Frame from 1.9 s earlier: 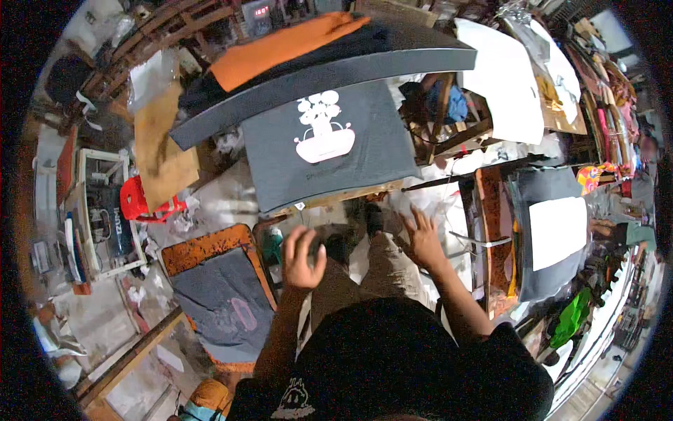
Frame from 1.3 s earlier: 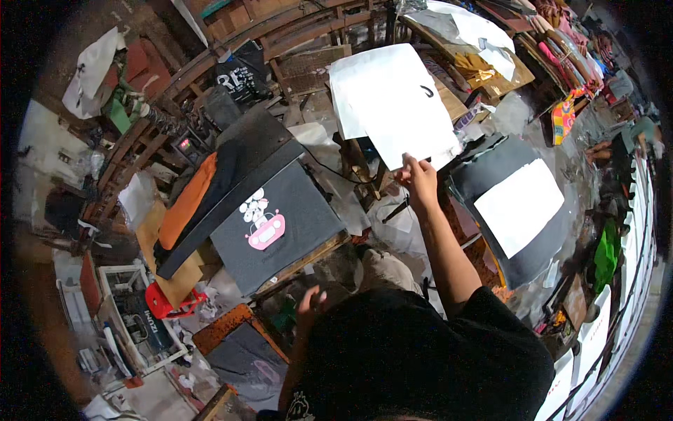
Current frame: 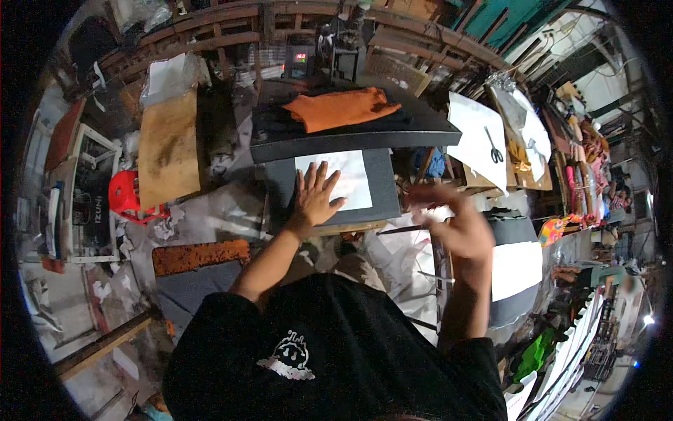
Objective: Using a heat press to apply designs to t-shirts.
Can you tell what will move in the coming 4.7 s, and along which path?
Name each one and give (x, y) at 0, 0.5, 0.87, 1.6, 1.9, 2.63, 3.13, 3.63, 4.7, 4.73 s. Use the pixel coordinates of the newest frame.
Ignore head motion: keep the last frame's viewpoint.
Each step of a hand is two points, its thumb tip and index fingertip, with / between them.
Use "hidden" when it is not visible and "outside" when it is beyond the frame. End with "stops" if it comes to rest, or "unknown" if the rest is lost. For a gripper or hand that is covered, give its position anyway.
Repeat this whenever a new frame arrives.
white paper sheet: (334, 182) (335, 202) stops
white paper sheet: (516, 269) (516, 269) (516, 269) (516, 269) (512, 266) (535, 255) (567, 247) (542, 234) (483, 146) (483, 146)
black heat press lid with lever: (352, 118) (358, 119) (332, 160) (336, 154) stops
right hand: (417, 222)/(414, 188) outside (334, 194)/(368, 199) (489, 280)/(480, 273) (479, 276)/(470, 275) (540, 258)/(538, 256) (591, 248)/(588, 249) (526, 259)/(521, 259) (465, 241)/(461, 236) (454, 241)/(450, 233)

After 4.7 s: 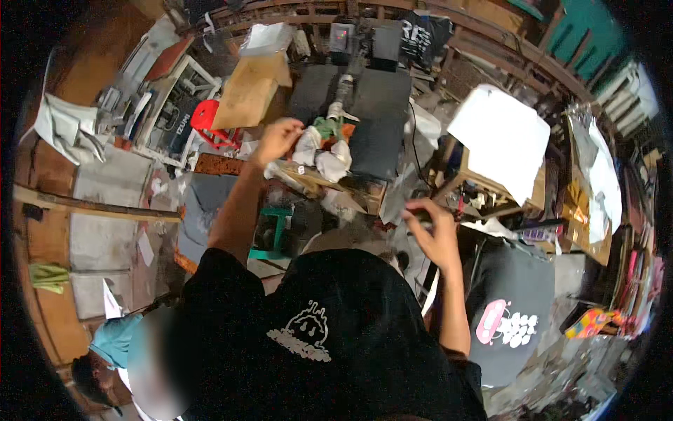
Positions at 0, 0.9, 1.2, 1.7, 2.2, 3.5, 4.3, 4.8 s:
black heat press lid with lever: (349, 121) (324, 106) (330, 107) (340, 78) (338, 70) stops
orange cloth: (345, 132) (345, 132) (345, 132) (317, 69) (320, 79) (381, 95) (328, 179) (324, 7)
left hand: (287, 131)/(289, 124) (303, 105)/(307, 84) (310, 11)/outside outside (205, 49)/(213, 30) (273, 258)/(279, 259) (275, 192)/(265, 173) (281, 175)/(279, 161)
right hand: (402, 214)/(406, 205) (296, 126)/(288, 105) (309, 129)/(304, 105) (304, 68)/(308, 61) (293, 47)/(296, 50) (360, 113)/(359, 100) (325, 176)/(328, 179) (305, 21)/(311, 10)

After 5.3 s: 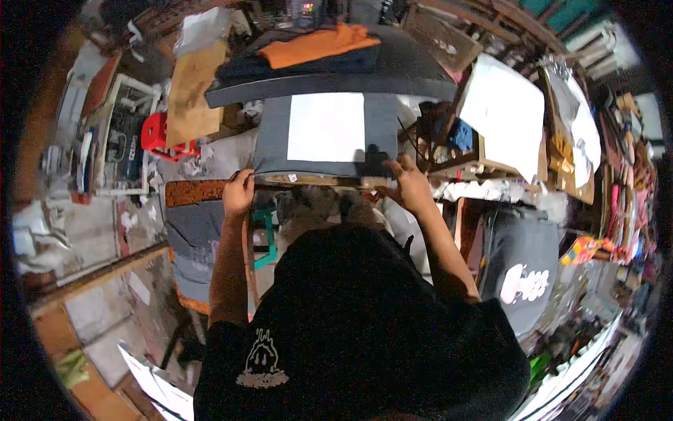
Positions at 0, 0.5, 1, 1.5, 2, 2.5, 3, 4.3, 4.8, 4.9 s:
gray printed t-shirt panel: (327, 135) (327, 124) (389, 188) (505, 286) (565, 296) (582, 300) (531, 283) (583, 287) (540, 286) (537, 285)
white paper sheet: (327, 127) (329, 123) hidden hidden hidden hidden (540, 292) (564, 291) (545, 289) (542, 288)
left hand: (252, 175)/(252, 169) (239, 164)/(241, 161) (222, 147)/(227, 138) (599, 191)/(598, 191) (641, 226)/(639, 226) (623, 220)/(621, 222) (541, 204)/(537, 208) (624, 210)/(621, 212) (554, 200)/(553, 205) (546, 200)/(543, 205)
right hand: (387, 182)/(390, 164) (396, 173)/(399, 166) (464, 267)/(474, 256) (522, 396)/(527, 393) (573, 385)/(574, 381) (560, 383)/(562, 379) (497, 357)/(496, 358) (570, 371)/(570, 368) (506, 363)/(508, 362) (500, 360)/(501, 360)

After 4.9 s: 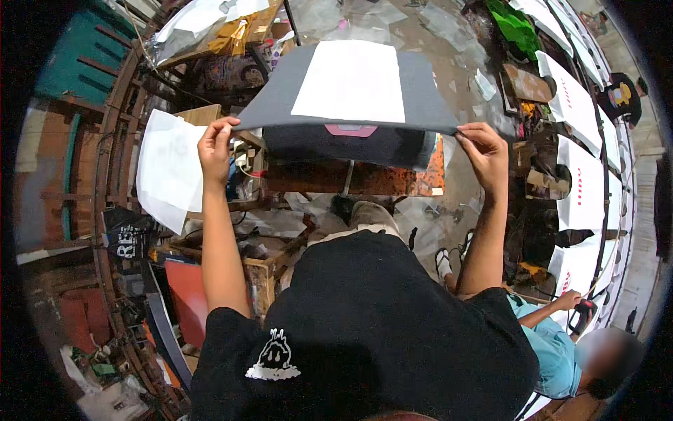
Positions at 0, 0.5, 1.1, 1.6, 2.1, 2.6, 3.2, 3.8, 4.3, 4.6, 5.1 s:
gray printed t-shirt panel: (348, 91) (349, 106) (347, 118) stops
gray printed t-shirt panel: (330, 398) (330, 398) (330, 398) (330, 398) (330, 398) (336, 408) (346, 410) (344, 419) outside outside outside
white paper sheet: (350, 83) (351, 97) stops
left hand: (226, 126)/(234, 124) (253, 151)/(249, 156) (308, 186)/(302, 176) (322, 315)/(326, 313) (298, 359)/(299, 365) (303, 367)/(302, 366) (313, 380)/(311, 378) outside outside outside outside
right hand: (460, 139)/(460, 135) (441, 170)/(442, 167) (392, 182)/(398, 173) (330, 215)/(321, 213) (331, 266)/(324, 259) (326, 325)/(325, 322) (305, 368)/(299, 364) (364, 384)/(352, 380) (341, 420)/(336, 420) (294, 390)/(284, 389) (254, 357)/(253, 344)

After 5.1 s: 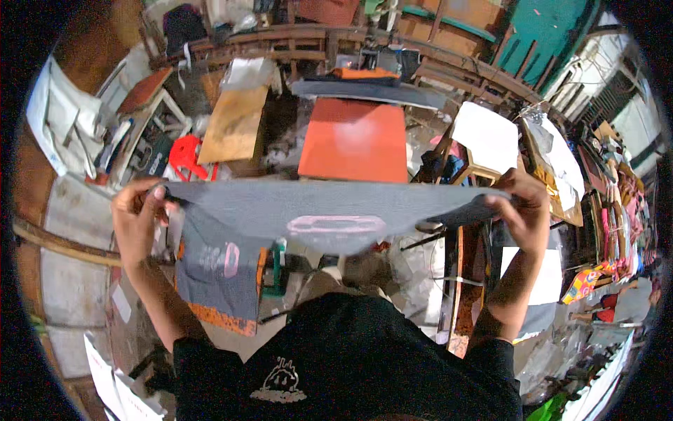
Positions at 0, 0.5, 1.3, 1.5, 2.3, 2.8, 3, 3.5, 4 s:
gray printed t-shirt panel: (331, 213) (365, 143) (357, 134) (358, 141) (359, 160) stops
white paper sheet: (487, 137) (487, 137) (487, 137) (487, 137) (493, 142) (485, 156) (440, 162) (360, 156) (348, 160)
left hand: (162, 185)/(165, 180) (275, 65)/(276, 65) (290, 156)/(289, 154) (291, 167)/(290, 165) (307, 250)/(306, 248) (357, 204)/(362, 204) (399, 166)/(396, 173) (343, 128)/(340, 126) (333, 131)/(326, 122)
right hand: (488, 194)/(498, 198) (460, 90)/(462, 95) (415, 169)/(416, 166) (417, 181)/(418, 176) (491, 166)/(485, 179) (475, 187)/(466, 192) (421, 195)/(413, 199) (381, 206)/(380, 204) (395, 217)/(391, 217)

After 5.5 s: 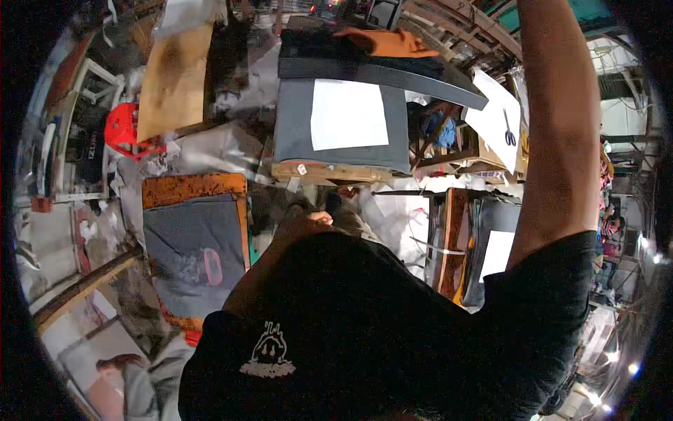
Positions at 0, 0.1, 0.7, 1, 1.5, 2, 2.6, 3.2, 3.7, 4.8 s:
white paper sheet: (497, 254) (497, 254) (497, 254) (497, 254) (497, 257) (512, 258) (525, 244) (552, 239) (499, 164) (513, 140)
black heat press lid with lever: (379, 67) (379, 67) (346, 107) (353, 104) stops
left hand: (329, 225)/(330, 223) (326, 229)/(328, 226) (312, 240)/(315, 238) (335, 240)/(337, 235) (445, 249)/(441, 244) (466, 254)/(466, 246) (472, 260)/(470, 249) (535, 201)/(529, 223) (496, 134)/(494, 121) (312, 137)/(317, 127)

